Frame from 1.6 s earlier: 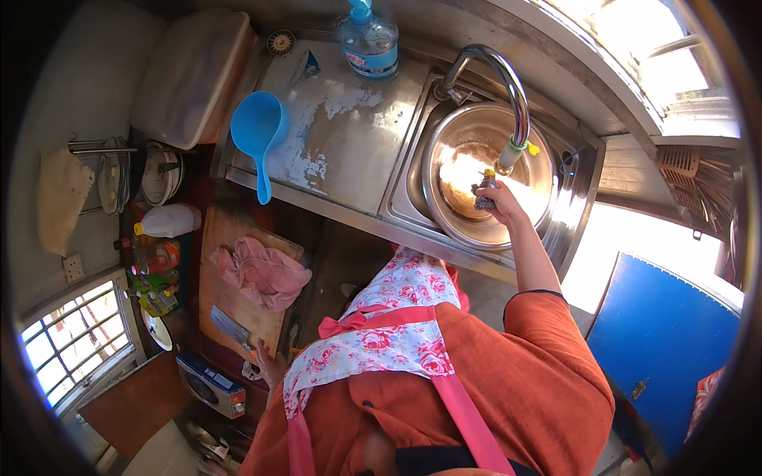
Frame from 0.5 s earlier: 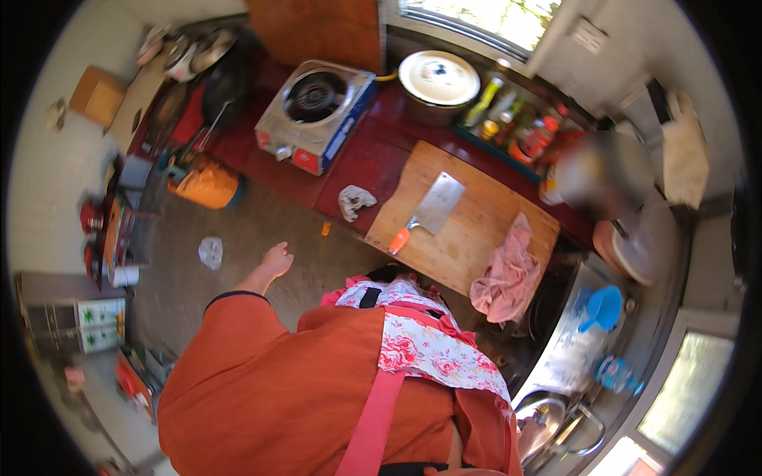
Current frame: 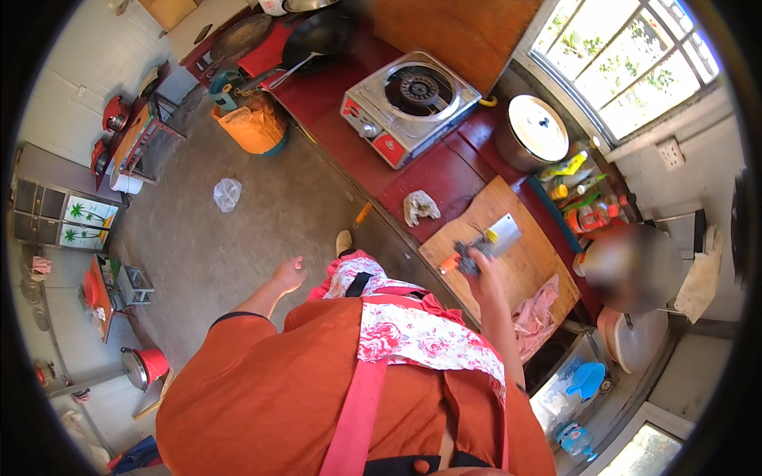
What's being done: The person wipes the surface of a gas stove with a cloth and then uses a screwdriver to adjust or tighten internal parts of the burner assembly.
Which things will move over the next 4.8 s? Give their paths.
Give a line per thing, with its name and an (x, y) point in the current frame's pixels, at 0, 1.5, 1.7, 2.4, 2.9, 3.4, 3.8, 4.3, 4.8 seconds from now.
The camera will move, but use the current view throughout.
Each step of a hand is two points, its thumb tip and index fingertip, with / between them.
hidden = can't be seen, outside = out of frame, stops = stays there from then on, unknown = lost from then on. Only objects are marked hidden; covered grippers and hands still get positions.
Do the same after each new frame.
steel wool scrubber with yellow-tipped handle: (477, 250) (411, 280) (446, 176) (460, 122) (460, 127) (472, 108) (473, 108) (472, 111) (454, 127)
left hand: (305, 272)/(299, 257) (382, 133)/(398, 119) (390, 140)/(408, 125) stops
right hand: (471, 252)/(469, 246) (403, 271)/(412, 279) (433, 173)/(455, 174) (460, 128)/(468, 118) (457, 128)/(467, 123) (466, 115)/(476, 115) (467, 114)/(478, 111) (467, 116)/(476, 111) (452, 133)/(460, 123)

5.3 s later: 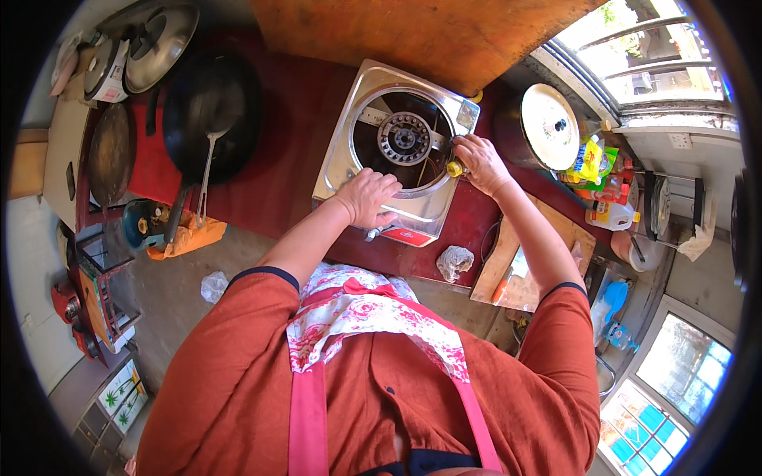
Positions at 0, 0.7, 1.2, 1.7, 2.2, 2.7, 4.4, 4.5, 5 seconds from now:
steel wool scrubber with yellow-tipped handle: (456, 165) (446, 183) (458, 91) (346, 121) (354, 141) (350, 167) (450, 97) (454, 100) (428, 207)
right hand: (465, 166)/(457, 151) (449, 187)/(448, 175) (443, 102)/(456, 84) (347, 127)/(346, 105) (357, 148)/(351, 129) (359, 166)/(344, 155) (437, 103)/(448, 88) (442, 110)/(453, 94) (419, 206)/(437, 193)

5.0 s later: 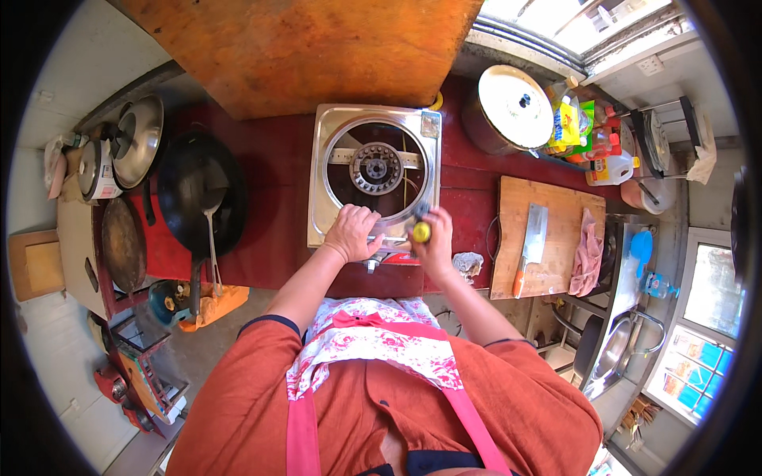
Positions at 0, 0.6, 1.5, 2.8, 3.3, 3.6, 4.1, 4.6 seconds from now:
steel wool scrubber with yellow-tipped handle: (420, 225) (422, 257) (437, 200) (332, 224) (349, 262) (347, 262) (337, 274) (302, 319)
left hand: (379, 237)/(377, 216) (373, 235)/(375, 215) (363, 235)/(370, 213) (293, 289)/(276, 266) (248, 359)/(232, 346) (279, 396)/(269, 391) (251, 391)/(244, 386) (217, 390)/(212, 385)
right hand: (412, 227)/(425, 210) (412, 257)/(426, 245) (425, 196)/(426, 194) (332, 235)/(340, 219) (358, 267)/(345, 254) (357, 267)/(341, 252) (339, 287)/(339, 269) (304, 328)/(301, 314)

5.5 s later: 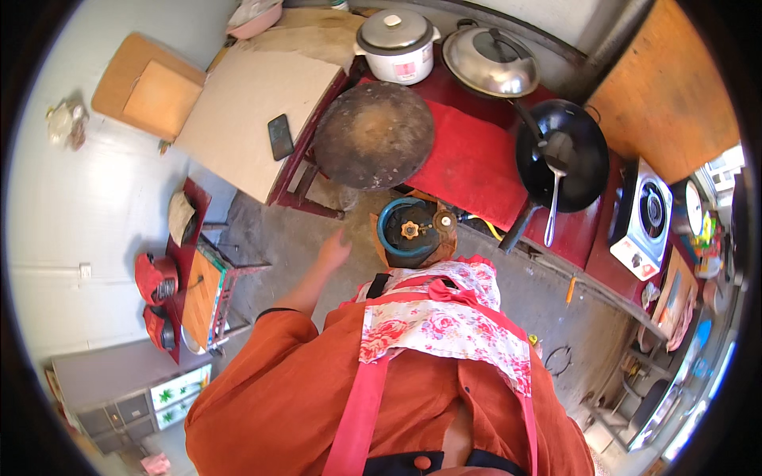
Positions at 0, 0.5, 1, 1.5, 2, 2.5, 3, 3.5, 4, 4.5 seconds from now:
steel wool scrubber with yellow-tipped handle: (533, 340) (514, 381) (572, 349) (600, 324) (598, 267) (590, 267) (634, 274) (628, 279) (628, 278) (624, 285)
left hand: (348, 244)/(341, 228) (416, 235)/(417, 217) (468, 236)/(469, 218) (537, 229)/(545, 218) (603, 241)/(617, 227) (596, 238)/(622, 218) (600, 241)/(624, 218) (595, 239)/(618, 211) stops
right hand: (515, 343)/(528, 341) (501, 380)/(511, 383) (564, 348)/(569, 351) (601, 310)/(599, 312) (591, 264)/(604, 260) (584, 275)/(597, 262) (628, 275)/(639, 263) (628, 278)/(634, 262) (622, 281)/(633, 264) (621, 286)/(629, 271)

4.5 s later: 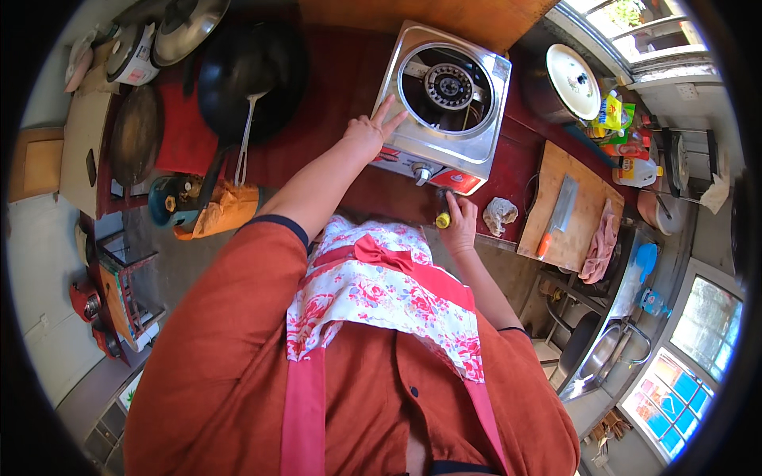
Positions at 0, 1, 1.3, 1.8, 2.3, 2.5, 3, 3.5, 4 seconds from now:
steel wool scrubber with yellow-tipped handle: (443, 213) (400, 188) (380, 187) (358, 186) (357, 175) (351, 182) (351, 176) (353, 177) (360, 183)
left hand: (365, 150)/(402, 110) (362, 143)/(405, 117) (359, 142)/(404, 115) (358, 143)/(407, 120) (355, 136)/(408, 133) (356, 137)/(408, 133) (360, 138)/(409, 136) stops
right hand: (442, 215)/(447, 192) (386, 178)/(416, 182) (374, 179)/(394, 176) (361, 181)/(378, 169) (358, 169)/(370, 155) (350, 174)/(359, 160) (359, 173)/(362, 158) (359, 168)/(364, 158) (369, 175)/(375, 164)

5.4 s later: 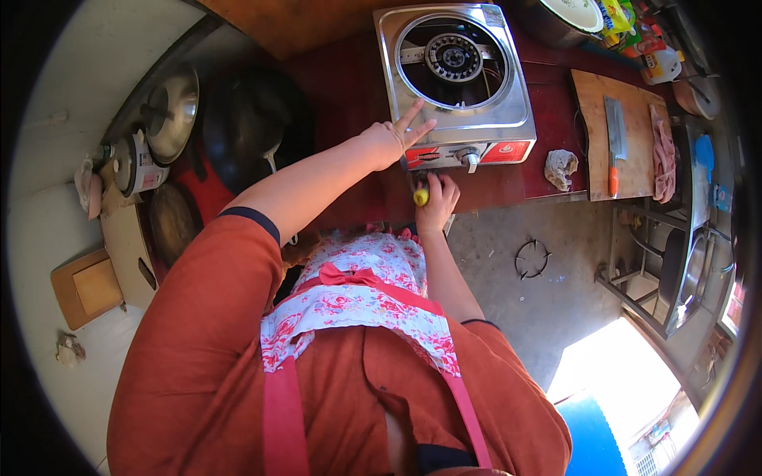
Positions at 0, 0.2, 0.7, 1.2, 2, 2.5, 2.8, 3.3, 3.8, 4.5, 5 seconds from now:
steel wool scrubber with yellow-tipped handle: (420, 192) (426, 176) (507, 188) (452, 188) (512, 124) (496, 106) (444, 114) (440, 102) (430, 110) (490, 116) (474, 120)
left hand: (385, 146)/(432, 124) (385, 146)/(431, 123) (401, 161)/(432, 121) (404, 162)/(433, 122) (420, 164)/(418, 108) (426, 166)/(396, 105) (420, 159)/(401, 105) (429, 161)/(406, 102) (417, 165)/(390, 103) (419, 164)/(394, 102) (421, 161)/(399, 100)
right hand: (423, 180)/(433, 169) (419, 174)/(428, 165) (488, 177)/(504, 178) (433, 181)/(453, 172) (492, 136)/(506, 116) (486, 126)/(486, 100) (448, 130)/(448, 106) (443, 119)/(448, 100) (443, 127)/(442, 103) (488, 131)/(480, 101) (476, 127)/(468, 102)

